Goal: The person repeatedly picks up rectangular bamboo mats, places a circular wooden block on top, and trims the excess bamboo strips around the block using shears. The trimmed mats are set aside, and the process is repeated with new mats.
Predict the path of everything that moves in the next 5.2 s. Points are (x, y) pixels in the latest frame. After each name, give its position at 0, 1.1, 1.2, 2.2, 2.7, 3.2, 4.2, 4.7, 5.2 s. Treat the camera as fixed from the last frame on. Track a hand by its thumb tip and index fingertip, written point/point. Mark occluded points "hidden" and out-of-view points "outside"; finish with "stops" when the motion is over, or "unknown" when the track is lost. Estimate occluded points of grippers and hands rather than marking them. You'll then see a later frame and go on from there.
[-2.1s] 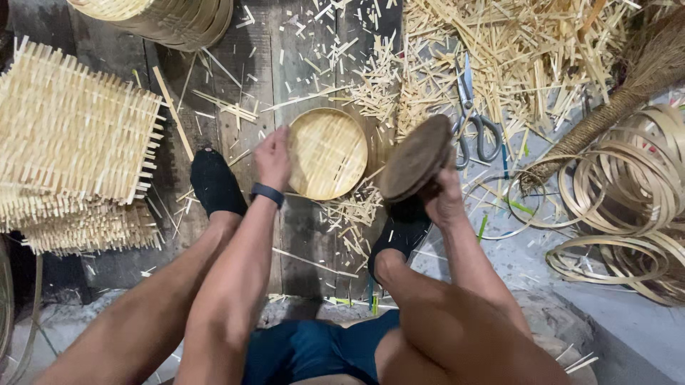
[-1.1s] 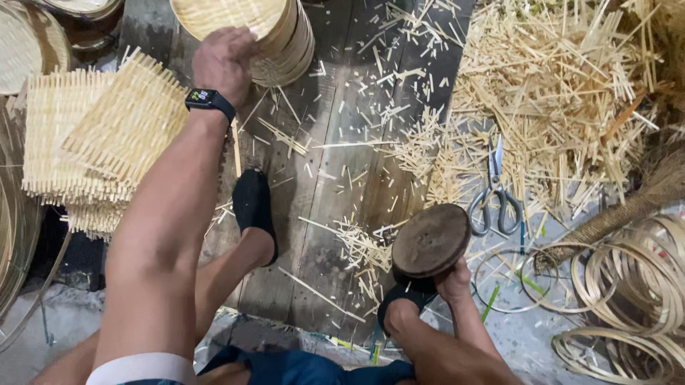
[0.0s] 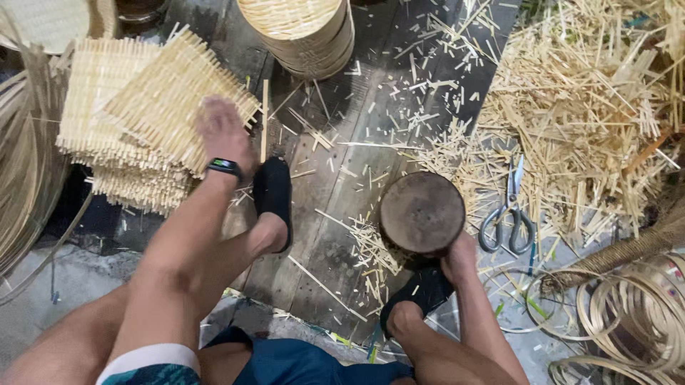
round wooden block with knob: (422, 212) (389, 181) stops
woven bamboo mat: (180, 102) (181, 105) (191, 105) (133, 104) (265, 152) (399, 201) (393, 219) stops
left hand: (250, 146)/(228, 103) (181, 112)/(136, 73) (148, 104)/(112, 85) (176, 172)/(135, 146) (19, 74)/(21, 48) (360, 246)/(385, 225) (387, 177)/(394, 160) (381, 206)/(379, 164) (382, 208)/(377, 169)
right hand: (455, 223)/(442, 215) (406, 237)/(401, 232) (406, 237)/(401, 232) (407, 236)/(402, 234) (414, 233)/(406, 231) (429, 217)/(432, 209) (421, 225)/(455, 189) (395, 222)/(414, 169) (398, 222)/(414, 172)

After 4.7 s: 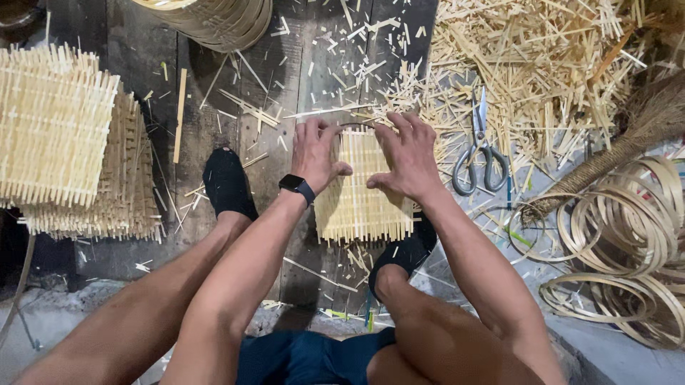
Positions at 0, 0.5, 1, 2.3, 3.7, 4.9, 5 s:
woven bamboo mat: (363, 184) (363, 185) (365, 185) (360, 170) (358, 166) (377, 150) (381, 155)
left hand: (350, 173)/(340, 127) (352, 174)/(339, 132) (351, 174)/(337, 140) (317, 167)/(300, 156) (347, 195)/(363, 173) (386, 194)/(386, 164) (398, 198)/(399, 168)
right hand: (367, 188)/(378, 126) (371, 187)/(379, 130) (371, 187)/(374, 130) (400, 183)/(404, 179) (364, 144)/(368, 124) (535, 245)/(541, 245) (546, 243)/(552, 244)

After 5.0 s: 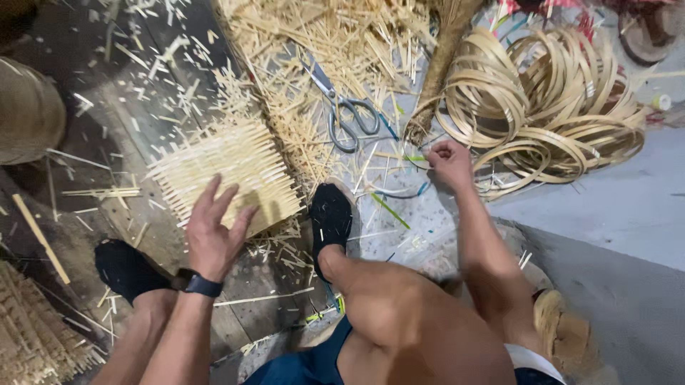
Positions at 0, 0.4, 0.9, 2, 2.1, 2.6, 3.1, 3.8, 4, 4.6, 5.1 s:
woven bamboo mat: (226, 182) (219, 202) stops
thin bamboo hoop: (396, 168) (302, 210) (266, 292) (184, 253) (179, 253) (187, 251) (179, 211) (216, 203) (216, 202) (224, 200) (222, 198)
left hand: (255, 208)/(237, 184) (284, 183)/(291, 171) (159, 217)/(189, 231) (104, 199)/(121, 220) (102, 195)/(115, 219) (114, 195)/(125, 219) (124, 195)/(139, 195) (187, 216)/(178, 210) (188, 218)/(174, 213) (196, 215)/(187, 213) (191, 209)/(186, 210)
right hand: (426, 154)/(431, 152) (300, 174)/(311, 157) (195, 231)/(187, 214) (238, 149)/(226, 175) (242, 146)/(225, 177) (232, 157)/(231, 186) (251, 159)/(246, 153) (265, 173)/(265, 165) (264, 173)/(264, 164) (267, 172)/(267, 164) (269, 170)/(269, 162)

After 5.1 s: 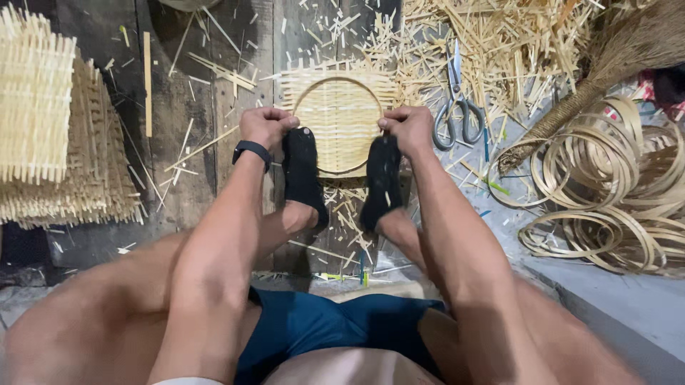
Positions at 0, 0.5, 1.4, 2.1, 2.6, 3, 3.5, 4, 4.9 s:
round wooden block with knob: hidden hidden hidden (356, 131) (334, 133) (350, 129) (349, 128) (351, 131) (353, 133)
woven bamboo mat: (337, 122) (353, 110) (340, 126) (368, 104) (376, 147) (399, 136) (389, 142) (375, 166) (364, 171)
thin bamboo hoop: (337, 125) (344, 124) (340, 124) (337, 129) (334, 133) (350, 129) (349, 128) (351, 131) (353, 133)
large metal shears: (456, 97) (456, 97) (456, 97) (456, 97) (446, 107) (443, 155) (398, 133) (403, 126) (398, 123)
left hand: (294, 121)/(289, 120) (336, 81)/(334, 70) (334, 76)/(331, 83) (348, 120)/(354, 92) (342, 158)/(313, 117) (359, 161)/(357, 109) (370, 146)/(334, 101) (358, 162)/(354, 102) (359, 161)/(359, 105)
right hand: (382, 124)/(386, 118) (324, 172)/(322, 117) (351, 82)/(350, 90) (512, 134)/(516, 130) (440, 145)/(458, 131) (430, 172)/(444, 167) (406, 155)/(423, 143) (419, 136)/(430, 128) (414, 138)/(426, 126)

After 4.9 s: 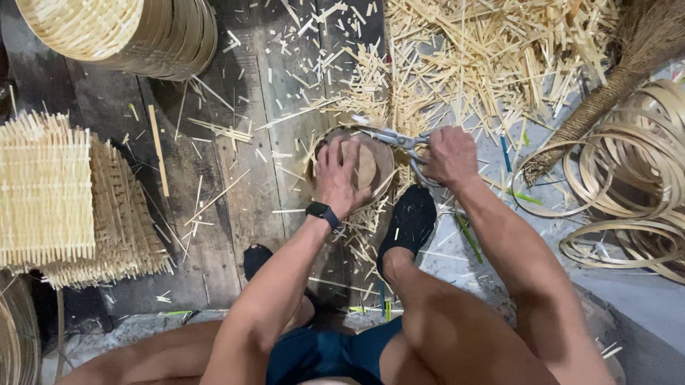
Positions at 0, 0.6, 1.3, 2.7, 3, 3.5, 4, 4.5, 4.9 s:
round wooden block with knob: (353, 166) (348, 168) (349, 168) (350, 170) (351, 171) (348, 176) stops
woven bamboo mat: (369, 203) (308, 200) (301, 160) (304, 149) (308, 144) (323, 131) (348, 131) (376, 138) (377, 138)
thin bamboo hoop: (353, 166) (348, 168) (348, 168) (350, 170) (351, 171) (348, 176) stops
large metal shears: (407, 143) (426, 149) (395, 142) (411, 150) (396, 142) (392, 141) (391, 142) (395, 144) (385, 141)
left hand: (365, 192)/(355, 138) (373, 188)/(337, 143) (370, 189)/(348, 139) (370, 196)/(356, 143) (369, 201)/(361, 145) (355, 214)/(370, 159) (370, 198)/(359, 151) (353, 217)/(371, 169) (338, 215)/(372, 178)
right hand: (427, 156)/(439, 142) (429, 168)/(454, 146) (409, 162)/(425, 143) (430, 161)/(442, 152) (414, 159)/(430, 143) (414, 156)/(429, 143) (418, 153)/(431, 140) (412, 154)/(428, 139) (404, 151)/(420, 140)

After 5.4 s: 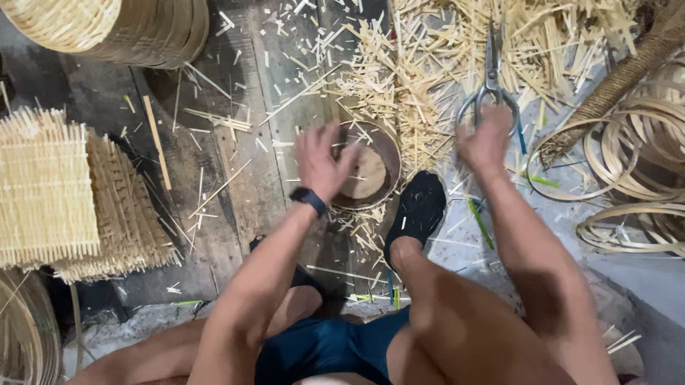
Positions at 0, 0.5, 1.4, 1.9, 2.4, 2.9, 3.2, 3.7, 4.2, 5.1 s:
round wooden block with knob: (360, 168) (362, 170) (360, 171) (355, 154) (357, 153) (371, 155) (396, 162) (477, 144) (477, 144) (463, 129)
woven bamboo mat: hidden hidden hidden hidden hidden hidden (330, 148) (332, 135) (230, 0) outside
thin bamboo hoop: (358, 166) (362, 166) (360, 169) (354, 152) (354, 148) (364, 143) (330, 148) (332, 135) (230, 0) outside
left hand: (360, 147)/(338, 118) (361, 125)/(355, 121) (320, 158)/(314, 154) (334, 182)/(336, 178) (327, 179)/(323, 176) (357, 148)/(355, 130) (281, 123)/(290, 153) (294, 177)/(292, 151) (236, 93)/(238, 84) (173, 46)/(161, 20)
right hand: (457, 130)/(471, 125) (394, 152)/(402, 153) (399, 165)/(404, 165) (389, 171)/(392, 169) (394, 163)/(400, 153) (370, 174)/(386, 148) (425, 174)/(405, 144) (460, 158)/(504, 115) (462, 152)/(510, 113) (467, 143)/(496, 105)

